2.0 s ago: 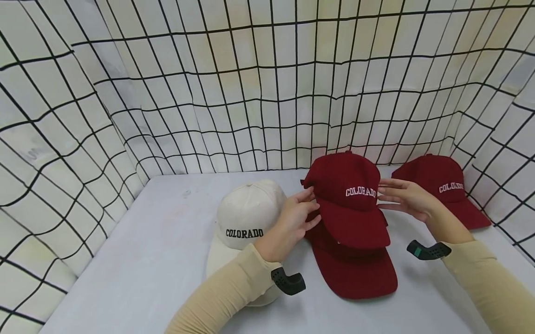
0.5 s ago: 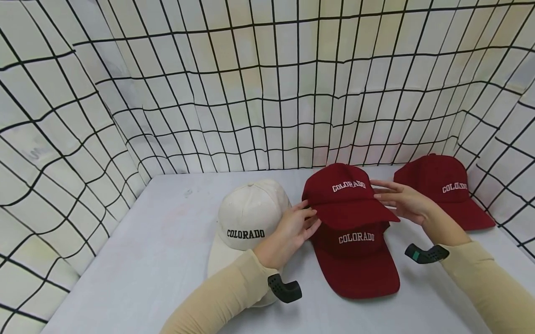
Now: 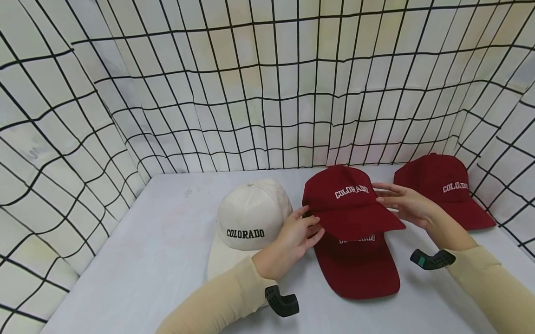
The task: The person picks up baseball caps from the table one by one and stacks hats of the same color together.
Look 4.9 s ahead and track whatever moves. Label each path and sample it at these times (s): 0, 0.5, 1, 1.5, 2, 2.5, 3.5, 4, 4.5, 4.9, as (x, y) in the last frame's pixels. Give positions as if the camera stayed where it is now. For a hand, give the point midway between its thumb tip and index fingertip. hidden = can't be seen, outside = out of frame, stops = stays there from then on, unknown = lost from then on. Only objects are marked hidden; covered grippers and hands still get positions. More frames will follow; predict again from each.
dark red COLORADO baseball cap: (347, 200) (350, 211) (352, 214) (351, 220) (351, 226) (351, 232) (353, 238) stops
left hand: (303, 211) (305, 219) (305, 223) (305, 231) (306, 234) (305, 237) (305, 237) (307, 239) (306, 240) (312, 234)
right hand: (363, 189) (367, 198) (370, 204) (371, 209) (372, 215) (372, 221) (374, 229) (374, 233) (376, 232) (384, 217)

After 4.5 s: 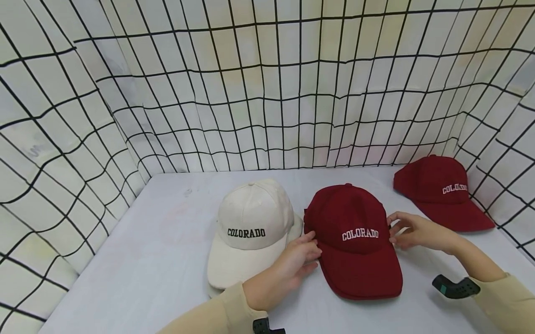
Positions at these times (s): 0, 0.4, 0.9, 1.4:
left hand: (306, 240) (313, 234) (340, 202) (378, 186)
right hand: (376, 232) (385, 217) (412, 193) (445, 181)

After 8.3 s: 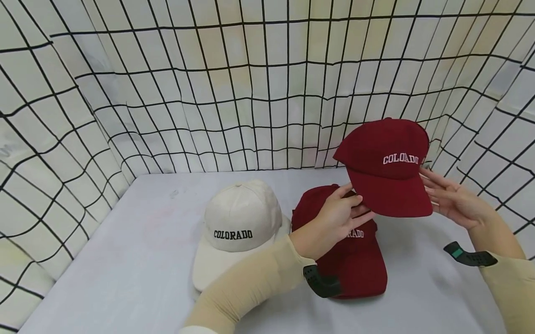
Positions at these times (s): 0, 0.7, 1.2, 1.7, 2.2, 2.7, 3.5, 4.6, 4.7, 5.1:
dark red COLORADO baseball cap: (387, 166) (369, 166) (350, 168) (341, 176) (333, 183) (333, 187) (335, 195) (340, 217) (340, 219) (340, 227)
left hand: (351, 188) (329, 192) (311, 193) (304, 202) (298, 208) (298, 214) (301, 222) (301, 244) (300, 246) (300, 253)

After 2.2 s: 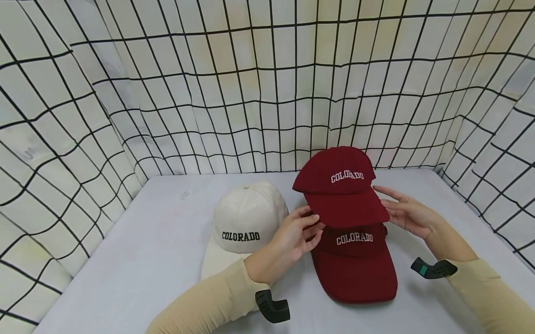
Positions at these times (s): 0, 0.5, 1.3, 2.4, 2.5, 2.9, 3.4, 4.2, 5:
dark red COLORADO baseball cap: (341, 186) (341, 190) (343, 198) (348, 219) (348, 222) (348, 229) (349, 233) (348, 234) hidden
left hand: (305, 210) (305, 216) (308, 225) (308, 247) (307, 249) (307, 255) (307, 258) (301, 248) unknown
right hand: (368, 194) (367, 198) (373, 203) (376, 234) (376, 237) (377, 246) (379, 250) (376, 238) unknown

